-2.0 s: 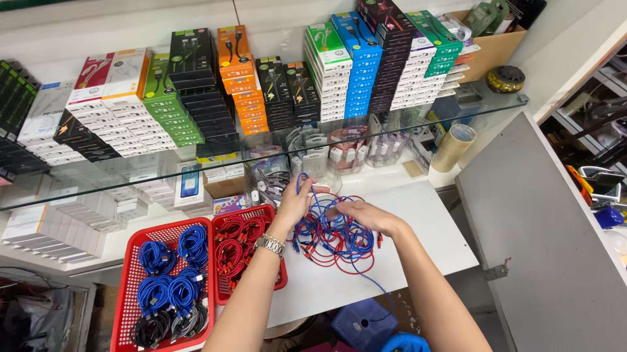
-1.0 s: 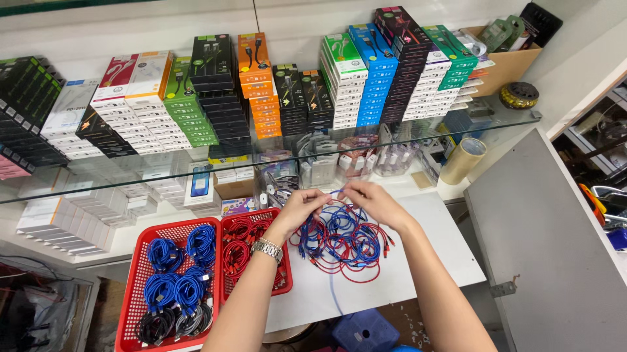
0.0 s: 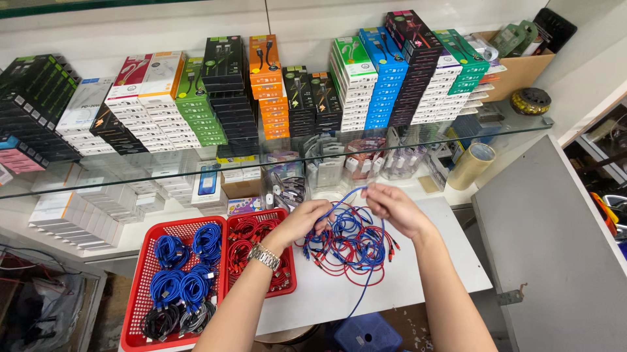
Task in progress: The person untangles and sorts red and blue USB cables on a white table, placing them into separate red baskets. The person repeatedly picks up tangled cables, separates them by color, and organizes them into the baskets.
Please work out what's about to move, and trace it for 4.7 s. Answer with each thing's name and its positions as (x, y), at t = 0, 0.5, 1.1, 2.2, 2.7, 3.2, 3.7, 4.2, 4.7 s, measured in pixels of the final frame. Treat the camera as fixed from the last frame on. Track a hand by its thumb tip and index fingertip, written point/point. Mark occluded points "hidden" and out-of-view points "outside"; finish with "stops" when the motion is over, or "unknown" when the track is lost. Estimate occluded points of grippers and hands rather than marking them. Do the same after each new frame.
blue braided USB cable: (336, 205) (326, 202) (345, 210) (314, 201) (326, 205) (316, 232) (318, 204) (325, 228) (334, 225)
left hand: (330, 206)/(332, 221) (334, 180)/(340, 185) (338, 200)/(347, 210) (322, 196)/(323, 198) (318, 197)/(326, 200) (324, 221)/(323, 234) (326, 199)/(325, 201) (327, 212)/(333, 229) (326, 230)/(322, 226)
right hand: (369, 192)/(362, 199) (330, 231)/(323, 243) (355, 204)/(355, 213) (329, 235)/(322, 244) (344, 222)/(337, 225) (354, 214)/(349, 217) (318, 247)/(315, 248) (335, 231)/(331, 215) (341, 229)/(347, 214)

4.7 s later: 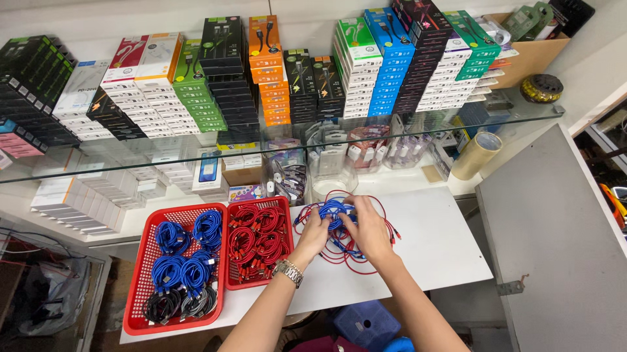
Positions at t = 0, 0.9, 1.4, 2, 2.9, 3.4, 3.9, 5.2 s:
blue braided USB cable: (335, 213) (337, 215) (323, 221) (247, 227) (169, 234) stops
blue braided USB cable: (351, 242) (351, 242) (351, 242) (351, 242) (351, 242) (351, 242) (354, 226) (331, 202)
left hand: (327, 218)/(323, 214) (329, 218)/(325, 217) (318, 220)/(318, 216) (230, 229)/(230, 224) (148, 238)/(141, 235) (188, 217)/(182, 212) (284, 214)/(282, 209) (300, 175)/(306, 179)
right hand: (342, 217)/(348, 203) (339, 213)/(343, 206) (332, 220)/(326, 210) (253, 221)/(250, 214) (167, 228)/(164, 218) (189, 215)/(189, 206) (300, 213)/(300, 206) (351, 215)/(345, 223)

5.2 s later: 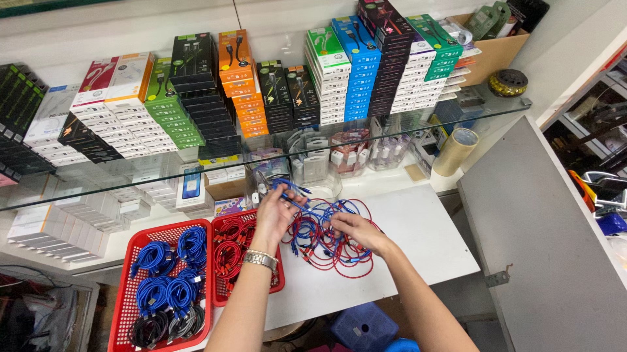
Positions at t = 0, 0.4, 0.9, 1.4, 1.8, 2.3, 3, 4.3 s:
blue braided USB cable: (315, 209) (327, 213) (328, 220) (327, 213) (337, 211) (333, 208) (327, 212) (329, 218)
left hand: (280, 185)/(287, 188) (293, 211)/(289, 211) (321, 205)/(326, 209) (325, 214)/(323, 214) (326, 222)/(331, 219) (314, 218)/(318, 214) (313, 207)/(317, 201) (313, 210)/(316, 204)
right hand: (334, 220)/(329, 229) (342, 192)/(335, 196) (336, 210)/(332, 201) (334, 212)/(337, 213) (350, 202)/(352, 201) (365, 187)/(357, 196) (340, 221)/(334, 218) (340, 214)/(341, 207)

